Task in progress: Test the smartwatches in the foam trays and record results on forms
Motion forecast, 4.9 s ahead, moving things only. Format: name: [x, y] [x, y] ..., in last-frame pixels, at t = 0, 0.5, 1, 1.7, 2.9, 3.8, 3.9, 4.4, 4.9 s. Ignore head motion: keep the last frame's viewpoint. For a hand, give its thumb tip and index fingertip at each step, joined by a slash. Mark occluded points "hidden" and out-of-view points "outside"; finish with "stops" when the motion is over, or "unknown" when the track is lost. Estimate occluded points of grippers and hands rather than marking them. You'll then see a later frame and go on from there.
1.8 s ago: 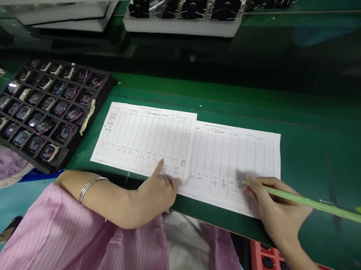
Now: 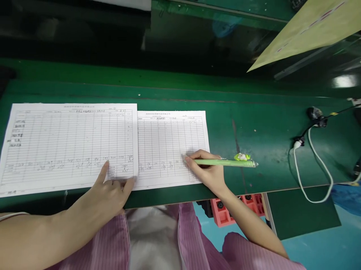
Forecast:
green pen with charm: [221, 162] [221, 163] [221, 162] [222, 162] [221, 153] [231, 160] [232, 161] [235, 171] [226, 167]
filled-in paper form: [70, 148] [70, 148] [70, 148] [70, 147] [84, 142] [78, 141] [71, 144] [67, 145] [67, 145]
left hand: [116, 198]/[132, 178] [116, 198]/[131, 177] [116, 198]/[132, 176] [117, 198]/[131, 176] [123, 192]/[130, 174] [128, 203]/[129, 176] [127, 203]/[128, 177] [122, 199]/[129, 176] [122, 201]/[129, 178]
right hand: [186, 157]/[190, 164] [186, 157]/[189, 164] [186, 157]/[189, 164] [188, 156]/[191, 165] [198, 145]/[204, 149] unknown

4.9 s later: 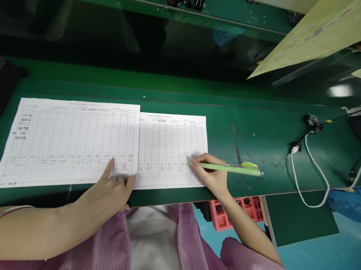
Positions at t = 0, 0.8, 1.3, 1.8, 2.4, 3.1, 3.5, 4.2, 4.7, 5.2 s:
green pen with charm: [227, 168] [229, 168] [234, 167] [234, 161] [230, 168] [234, 164] [233, 169] [233, 166] [234, 165] [244, 162]
filled-in paper form: [73, 143] [73, 143] [80, 141] [83, 140] [76, 142] [79, 140] [75, 142] [73, 142] [73, 142] [78, 141]
left hand: [124, 200]/[131, 177] [124, 201]/[131, 176] [128, 203]/[130, 175] [131, 203]/[130, 180] [130, 200]/[131, 181] [129, 202]/[131, 180] [129, 201]/[130, 180] [125, 202]/[130, 180] [126, 203]/[131, 178] [128, 204]/[129, 180]
right hand: [191, 160]/[194, 167] [194, 158]/[196, 168] [196, 156]/[198, 165] [196, 152]/[198, 152] [196, 157]/[199, 154] [198, 155]/[200, 157] [198, 157]/[200, 157] [198, 160]/[202, 167] [199, 159]/[203, 167] [205, 154]/[207, 161]

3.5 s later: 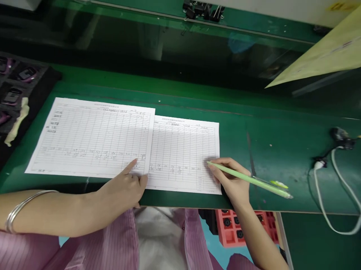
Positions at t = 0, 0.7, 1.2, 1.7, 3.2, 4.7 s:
green pen with charm: [248, 179] [249, 177] [249, 176] [261, 174] [226, 196] hidden
filled-in paper form: [95, 140] [90, 139] [91, 139] [98, 139] hidden [117, 139]
right hand: [210, 164]/[212, 164] [210, 167]/[214, 174] [211, 166]/[215, 175] [217, 161]/[220, 169] [214, 170]/[207, 163] unknown

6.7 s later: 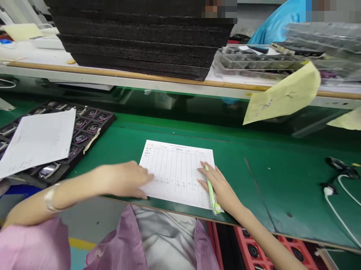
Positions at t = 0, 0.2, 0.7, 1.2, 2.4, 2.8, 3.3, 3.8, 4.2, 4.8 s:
green pen with charm: [211, 191] [214, 190] [213, 177] [213, 177] [248, 165] [236, 157] [235, 158] [238, 156] [238, 154] [230, 154]
left hand: [142, 191]/[148, 179] [165, 194]/[166, 178] [177, 178]/[169, 165] [180, 174]/[171, 165] [201, 192]/[195, 178] [196, 198]/[193, 180] [196, 198]/[193, 180] [194, 195]/[190, 179] [173, 184]/[170, 171] [168, 193]/[166, 174]
right hand: [201, 180]/[198, 170] [202, 179]/[199, 170] [205, 168]/[200, 162] [205, 168]/[200, 164] [224, 156]/[218, 153] [211, 153]/[214, 158] [211, 155]/[214, 161] [213, 152]/[216, 159] [211, 151]/[214, 155] [208, 149]/[213, 151]

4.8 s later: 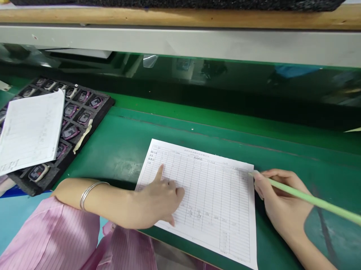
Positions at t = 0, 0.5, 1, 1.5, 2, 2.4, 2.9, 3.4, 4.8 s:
green pen with charm: [305, 197] [180, 190] [179, 189] [180, 190] [187, 193] [194, 197] [193, 196] [201, 200] [221, 211]
left hand: [173, 220]/[173, 191] [177, 231]/[179, 211] [173, 221]/[177, 217] [175, 228]/[177, 216] [177, 230]/[177, 216] [174, 233]/[176, 218] [175, 233]/[177, 218] [175, 235]/[177, 218] [176, 242]/[176, 218]
right hand: [251, 172]/[259, 175] [170, 181]/[163, 171] [170, 178]/[163, 170] [171, 179]/[164, 171] [177, 181]/[171, 173] [183, 183]/[179, 174] [182, 183]/[177, 175] [190, 184]/[184, 175] [209, 193]/[202, 183]

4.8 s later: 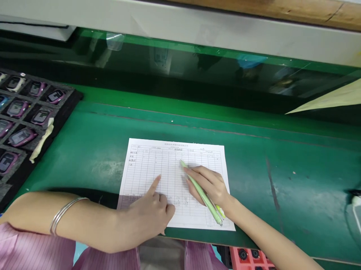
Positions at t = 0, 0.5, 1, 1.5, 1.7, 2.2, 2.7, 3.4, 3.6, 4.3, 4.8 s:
green pen with charm: [201, 193] [204, 195] [225, 189] [263, 163] [265, 167] [261, 169] [274, 167] [272, 169] [268, 173] [263, 176] [265, 176]
left hand: [165, 229]/[163, 207] [165, 230]/[162, 207] [161, 231]/[162, 208] [197, 220]/[206, 198] [203, 224]/[219, 187] [202, 225]/[219, 187] [206, 215]/[215, 186] [172, 205]/[169, 181] [169, 204]/[170, 182] [172, 207]/[170, 180] [173, 206]/[171, 180]
right hand: [191, 178]/[184, 170] [194, 179]/[188, 172] [208, 174]/[204, 160] [224, 157]/[229, 165] [223, 159]/[228, 167] [222, 160]/[227, 169] [227, 155]/[229, 165] [225, 153]/[227, 157] [225, 156]/[227, 157] [221, 158]/[223, 158] [221, 158]/[222, 158]

